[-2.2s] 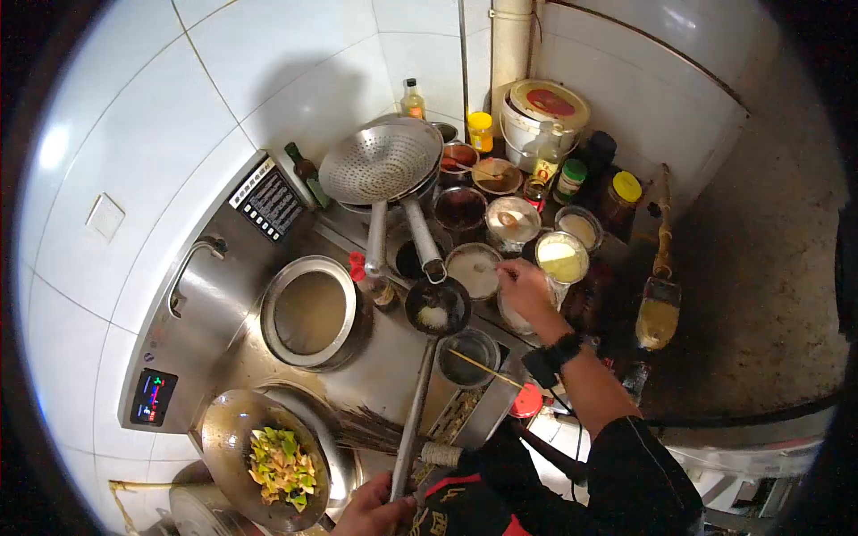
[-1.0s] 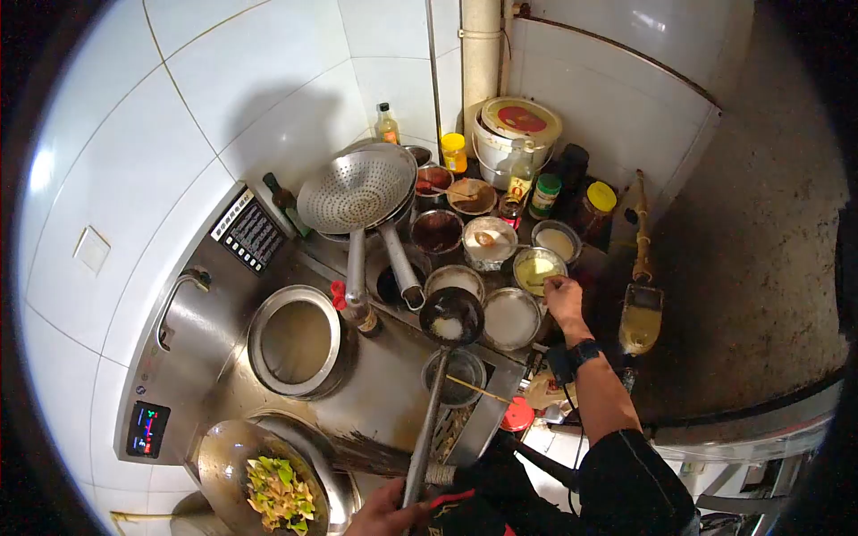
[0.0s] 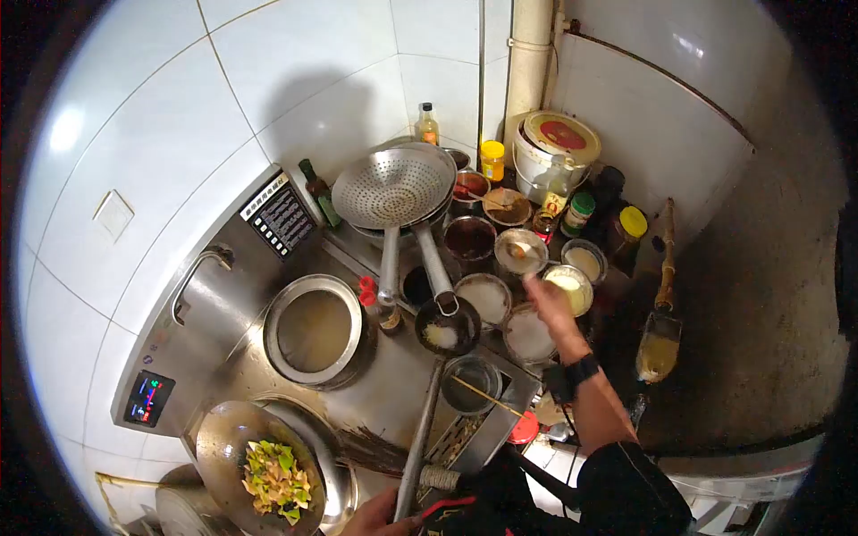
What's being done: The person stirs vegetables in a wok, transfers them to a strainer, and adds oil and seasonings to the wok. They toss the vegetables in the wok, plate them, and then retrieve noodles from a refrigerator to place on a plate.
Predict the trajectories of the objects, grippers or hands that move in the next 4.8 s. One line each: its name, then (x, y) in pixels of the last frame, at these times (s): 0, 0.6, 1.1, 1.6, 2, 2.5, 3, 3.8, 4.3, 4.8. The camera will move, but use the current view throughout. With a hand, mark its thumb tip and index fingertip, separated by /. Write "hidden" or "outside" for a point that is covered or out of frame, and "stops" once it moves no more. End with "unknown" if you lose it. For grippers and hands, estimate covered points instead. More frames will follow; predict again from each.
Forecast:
wok with wooden handle: (260, 468) (260, 468) (260, 468) (260, 468) (260, 468) (264, 471) (260, 473) (272, 492) (276, 495) (289, 500)
long-handled steel ladle: (432, 394) (423, 390) (432, 383) (403, 463) outside (328, 510) outside outside outside outside
stir-fried vegetables: (276, 478) (276, 478) (276, 478) (276, 478) (276, 478) (276, 478) (259, 470) (274, 488) (259, 484) (262, 488)
left hand: (420, 518)/(423, 490) (414, 517)/(415, 492) (433, 485)/(437, 490) outside outside outside outside outside outside outside
right hand: (528, 280)/(529, 292) (525, 259)/(526, 256) (554, 254)/(553, 258) (539, 266)/(545, 261) outside (429, 532)/(406, 514) outside outside/(385, 535) outside outside

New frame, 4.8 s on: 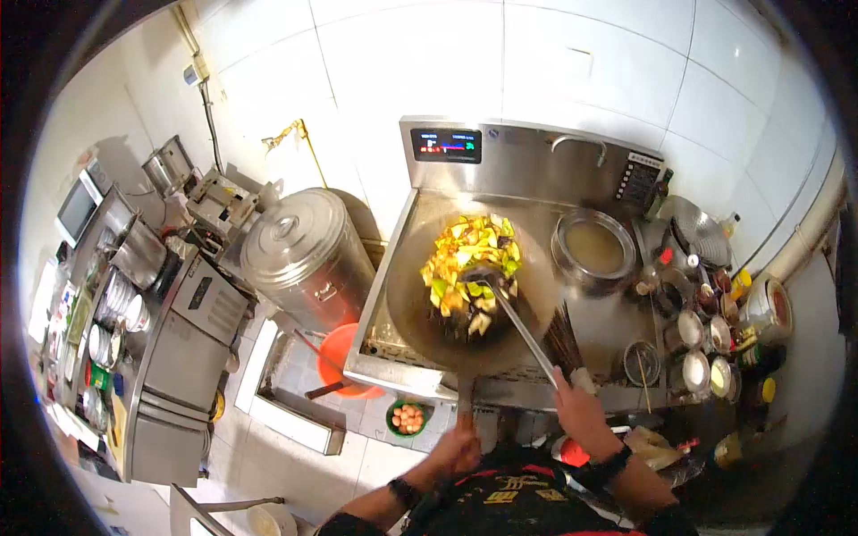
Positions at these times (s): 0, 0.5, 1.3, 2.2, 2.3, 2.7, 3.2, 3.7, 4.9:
wok with wooden handle: (471, 292) (468, 295) (460, 263) (471, 278) (469, 288) (469, 291) (475, 261) stops
long-handled steel ladle: (520, 327) (528, 319) (493, 338) (540, 331) (555, 331) (524, 325) (557, 326) (612, 290) (531, 294)
stir-fried vegetables: (471, 265) (467, 258) (443, 276) (483, 279) (480, 298) (474, 256) (475, 273) (479, 271) (474, 277)
left hand: (478, 429)/(471, 440) (477, 432)/(474, 437) (467, 361)/(461, 367) (478, 379)/(475, 382) (490, 388)/(486, 391) (469, 425)/(467, 423) (476, 363)/(471, 369) stops
right hand: (558, 399)/(561, 371) (565, 395)/(569, 366) (523, 356)/(532, 375) (603, 393)/(594, 368) (619, 390)/(610, 367) (560, 393)/(564, 366) (578, 390)/(580, 370) (607, 328)/(606, 322) (569, 320)/(544, 317)

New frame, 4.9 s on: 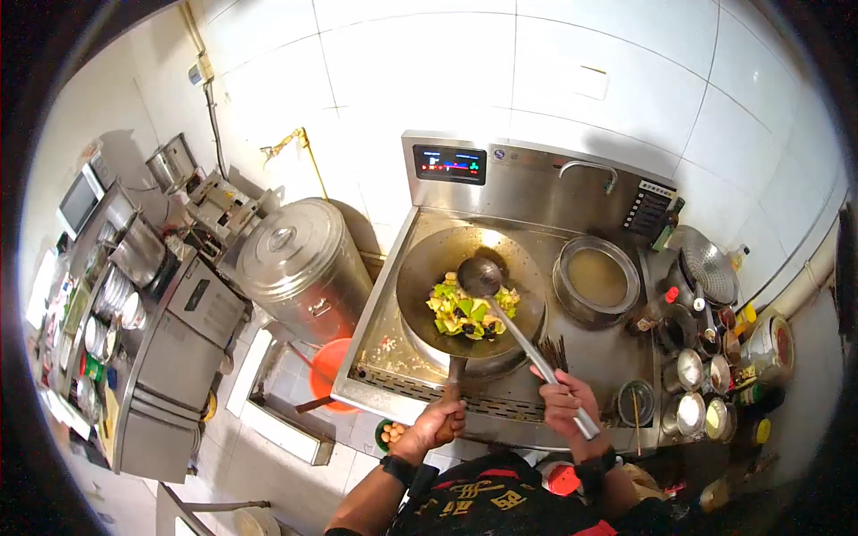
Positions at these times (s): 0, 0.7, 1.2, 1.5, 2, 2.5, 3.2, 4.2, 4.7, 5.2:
wok with wooden handle: (471, 293) (468, 292) (469, 294) (461, 328) (467, 329) (465, 320) (465, 290) stops
long-handled steel ladle: (523, 342) (521, 364) (486, 370) (541, 393) (531, 384) (523, 377) (527, 364) (483, 371) (505, 338) (512, 319)
stir-fried vegetables: (469, 308) (461, 311) (467, 309) (469, 332) (468, 293) (466, 298) (460, 299) (452, 300) (455, 311) (464, 310)
left hand: (463, 403)/(459, 406) (463, 402)/(459, 406) (464, 402)/(460, 407) (476, 447)/(472, 452) (455, 466)/(454, 465) (449, 455)/(448, 460) (453, 449)/(442, 458) (469, 410)/(472, 417) (448, 401)/(449, 408) (450, 401)/(451, 405)
right hand: (561, 371)/(535, 367) (540, 410)/(533, 390) (527, 439)/(524, 412) (605, 460)/(600, 424) (577, 455)/(575, 422) (568, 461)/(572, 425) (551, 444)/(562, 417) (498, 399)/(491, 401) (528, 399)/(529, 371) (516, 380)/(526, 353)

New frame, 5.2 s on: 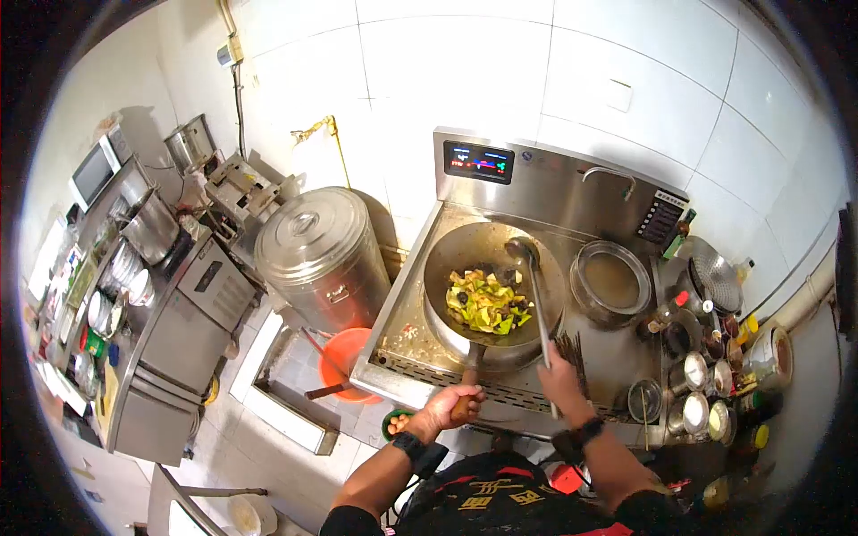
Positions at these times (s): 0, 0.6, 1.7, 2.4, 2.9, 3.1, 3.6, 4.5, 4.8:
wok with wooden handle: (493, 285) (491, 303) (494, 281) (490, 284) (488, 287) (488, 285) (493, 283) (489, 308) (493, 298)
long-handled steel ladle: (539, 308) (562, 366) (549, 337) (531, 324) (511, 365) (512, 351) (527, 347) (572, 369) (541, 356)
stir-fried vegetables: (488, 301) (497, 302) (491, 293) (488, 296) (470, 298) (468, 292) (483, 301) (491, 321) (500, 279)
left hand: (479, 385)/(479, 389) (488, 409)/(479, 414) (482, 390)/(477, 391) (478, 389)/(473, 391) (497, 391)/(494, 400) (482, 387)/(477, 391) (478, 389)/(470, 392) (494, 419)/(492, 426) (480, 430)/(479, 435)
right hand: (541, 367)/(550, 342) (622, 432)/(617, 406) (551, 385)/(559, 362) (555, 398)/(562, 365) (535, 385)/(541, 401) (533, 410)/(531, 382) (544, 400)/(549, 376) (635, 436)/(629, 406) (581, 434)/(581, 405)

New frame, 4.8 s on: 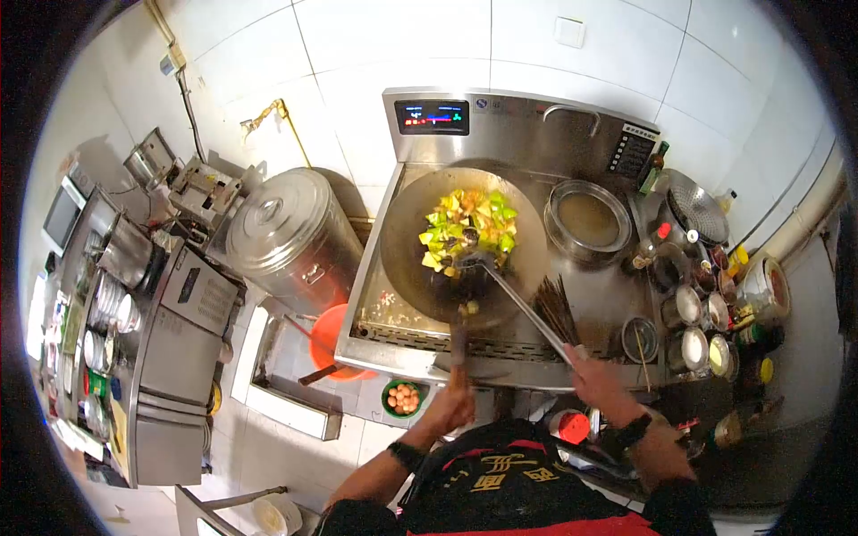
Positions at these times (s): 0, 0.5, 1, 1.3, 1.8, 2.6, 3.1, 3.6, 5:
wok with wooden handle: (464, 251) (466, 239) (463, 237) (463, 237) (463, 237) (463, 237) (465, 238) (455, 236) (230, 506)
long-handled steel ladle: (520, 303) (529, 313) (516, 295) (499, 245) (511, 279) (490, 293) (505, 258) (518, 279) (282, 516)
stir-fried vegetables: (468, 229) (464, 247) (459, 242) (452, 232) (449, 236) (453, 235) (455, 236) (442, 238) (219, 528)
left hand: (468, 390)/(468, 395) (466, 345)/(463, 352) (439, 380)/(458, 388) (449, 397)/(458, 403) (451, 387)/(457, 388) (441, 397)/(449, 397) (468, 342)/(485, 341) (475, 362)/(470, 362) outside
right hand: (575, 381)/(570, 351) (578, 382)/(573, 351) (570, 370)/(568, 337) (531, 311)/(533, 280) (560, 355)/(560, 323) (549, 358)/(544, 327) (539, 333)/(540, 301) (535, 354)/(543, 323) (315, 494)/(327, 506)

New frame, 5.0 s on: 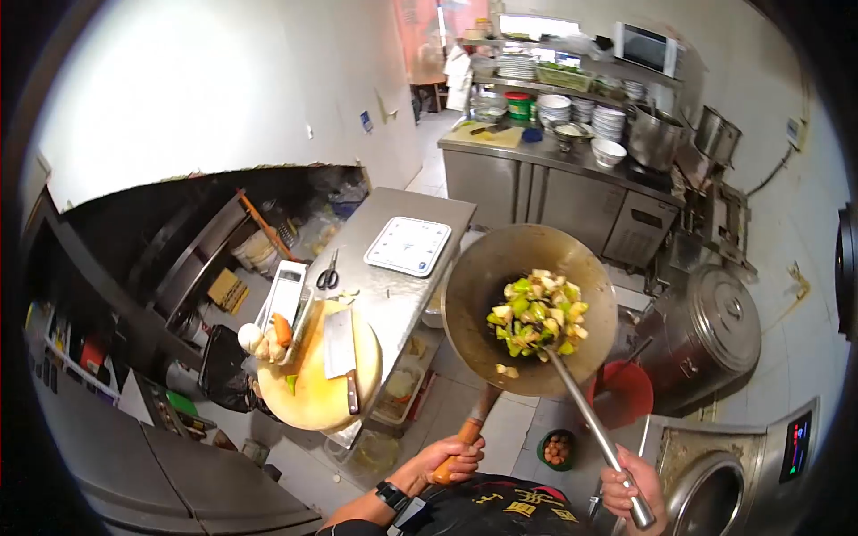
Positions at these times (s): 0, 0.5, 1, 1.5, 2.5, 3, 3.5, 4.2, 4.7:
wok with wooden handle: (530, 310) (340, 254) (315, 243) (320, 221) (351, 212) (343, 213) stops
long-handled steel ladle: (583, 409) (463, 233) (452, 223) (445, 222) (378, 231) (399, 190) (388, 224) (376, 218) (386, 223)
stir-fried vegetables: (538, 314) (346, 242) (329, 221) (331, 204) (358, 198) (350, 202) (348, 200) (342, 209) (344, 207)
left hand: (473, 449)/(476, 446) (370, 364)/(370, 361) (373, 310)/(375, 309) (352, 289)/(354, 290) (359, 274)/(361, 273) (354, 274)/(358, 274) (355, 271)/(357, 272) (358, 272)/(358, 274) (349, 272)/(353, 272)
right hand: (623, 453)/(618, 467) (529, 259)/(501, 257) (487, 240)/(481, 236) (481, 245)/(478, 235) (432, 251)/(416, 233) (442, 218)/(435, 200) (455, 234)/(436, 219) (409, 218)/(401, 224) (429, 221)/(418, 230)

